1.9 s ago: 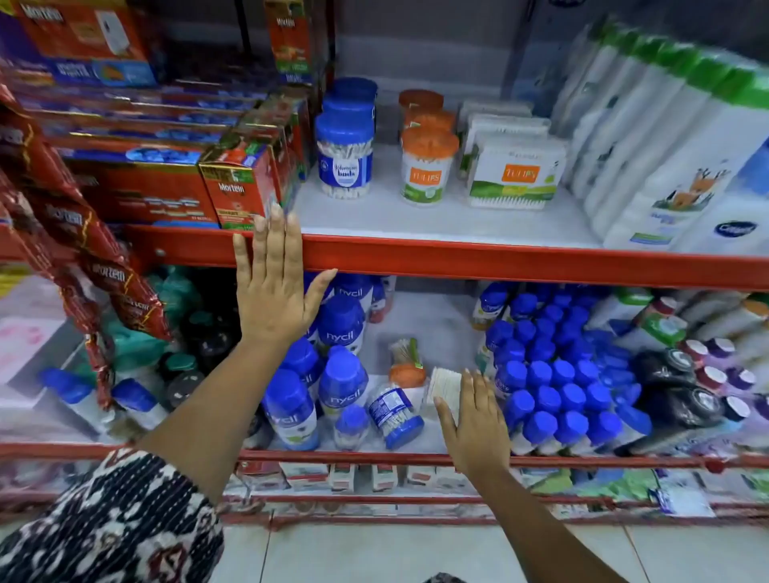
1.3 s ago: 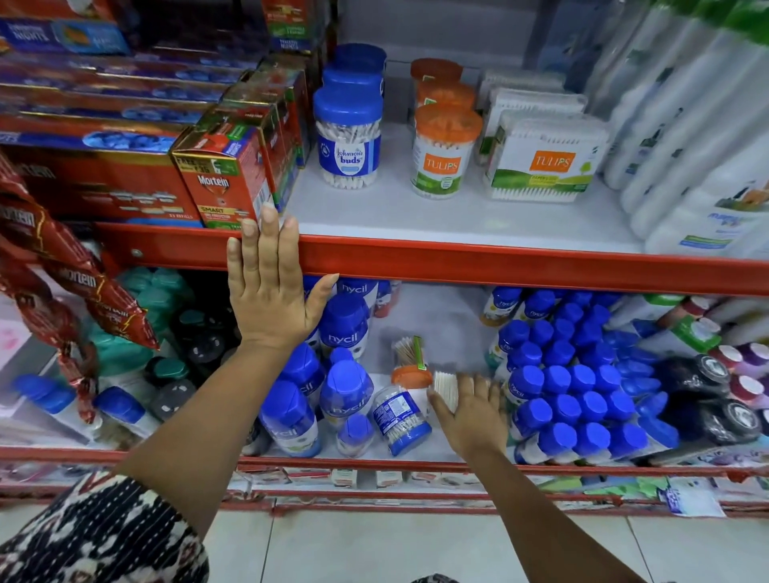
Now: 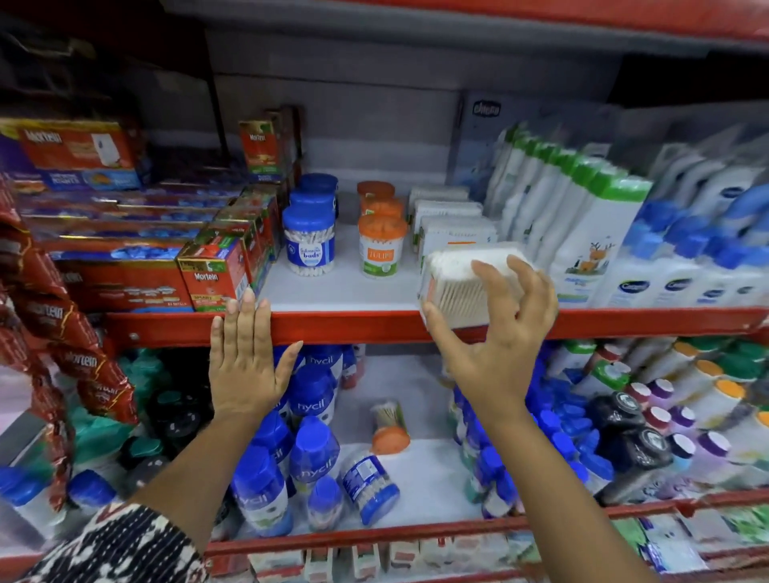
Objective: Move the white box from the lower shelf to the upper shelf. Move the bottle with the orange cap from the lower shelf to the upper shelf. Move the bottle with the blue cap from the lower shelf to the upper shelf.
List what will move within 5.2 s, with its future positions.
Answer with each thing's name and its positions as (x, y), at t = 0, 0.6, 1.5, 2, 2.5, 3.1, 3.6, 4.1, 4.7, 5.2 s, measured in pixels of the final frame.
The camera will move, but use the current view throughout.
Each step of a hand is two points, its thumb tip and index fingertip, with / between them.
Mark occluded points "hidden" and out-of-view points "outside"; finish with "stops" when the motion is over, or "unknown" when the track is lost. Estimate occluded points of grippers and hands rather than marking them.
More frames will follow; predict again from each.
white box of Tulips cotton buds: (471, 286) (465, 271) (472, 261) stops
orange-capped cotton bud jar: (388, 428) (388, 428) (385, 425) (381, 415) (401, 419) (384, 280) (374, 276) (368, 270) stops
left hand: (294, 337)/(256, 295) (295, 333)/(258, 290) (297, 333)/(259, 294) (296, 337)/(259, 298) (293, 331)/(255, 295) (294, 338)/(257, 293) (295, 335)/(256, 290) (293, 333)/(256, 289) (270, 316)/(225, 273) (265, 318)/(225, 280)
right hand: (433, 302)/(476, 269) (435, 276)/(471, 253) (379, 435)/(402, 415) (364, 430)/(392, 417) (387, 443)/(410, 402) (369, 280)/(401, 247) (343, 252)/(378, 233) (341, 254)/(370, 244) (361, 467)/(371, 428) (355, 514)/(381, 459)

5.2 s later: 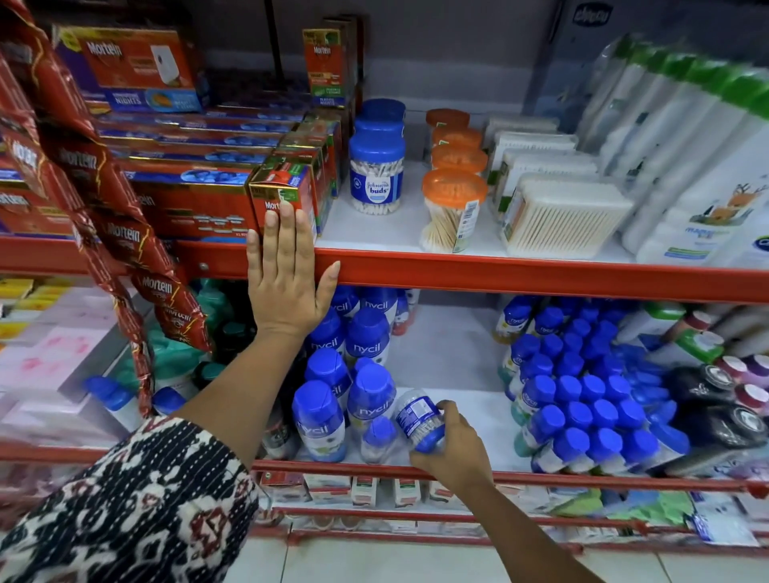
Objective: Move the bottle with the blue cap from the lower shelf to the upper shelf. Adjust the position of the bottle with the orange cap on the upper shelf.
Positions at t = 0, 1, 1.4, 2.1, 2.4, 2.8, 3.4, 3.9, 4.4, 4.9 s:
blue-capped cotton bud jar: (421, 422) (406, 215) (366, 201) stops
right hand: (407, 457)/(433, 408) (399, 244)/(422, 168) (347, 194)/(361, 153) (337, 177)/(357, 122) (381, 193)/(331, 145) (346, 193)/(339, 146) (360, 196)/(343, 145) (353, 195)/(349, 135) (463, 208)/(416, 165) (450, 205)/(439, 156)

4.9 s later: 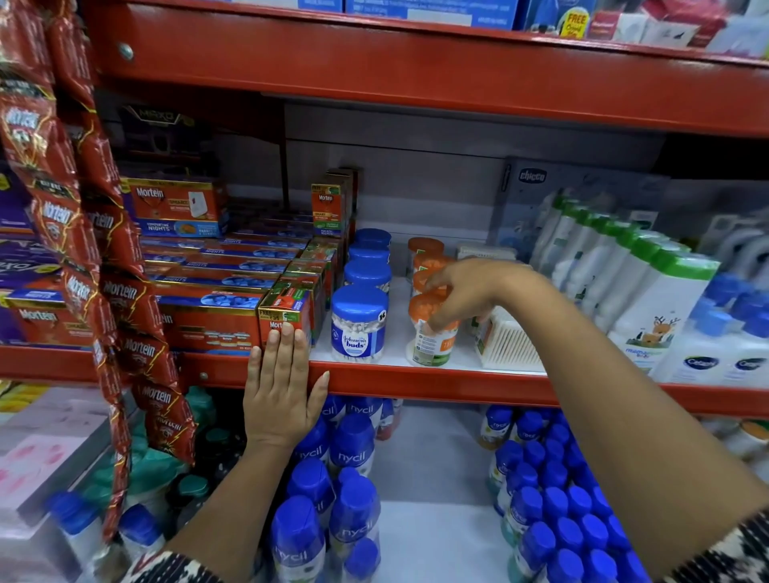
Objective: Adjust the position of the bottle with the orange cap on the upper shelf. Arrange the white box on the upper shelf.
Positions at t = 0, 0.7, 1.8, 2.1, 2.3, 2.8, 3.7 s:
white box of Tulips cotton buds: (507, 341) (507, 341) (536, 336) (542, 340) (562, 334) (584, 320) (536, 341)
orange-capped cotton bud jar: (433, 329) (436, 334) (451, 331) stops
left hand: (322, 369)/(294, 329) (321, 368)/(294, 328) (553, 359)/(516, 303) (553, 335)/(521, 308) (517, 308)/(529, 328) (542, 339)/(528, 298) (519, 367)/(513, 339)
right hand: (428, 327)/(418, 284) (420, 330)/(432, 294) (549, 315)/(566, 304) (562, 324)/(565, 346) (577, 342)/(584, 327) (600, 356)/(632, 313) (549, 357)/(573, 320)

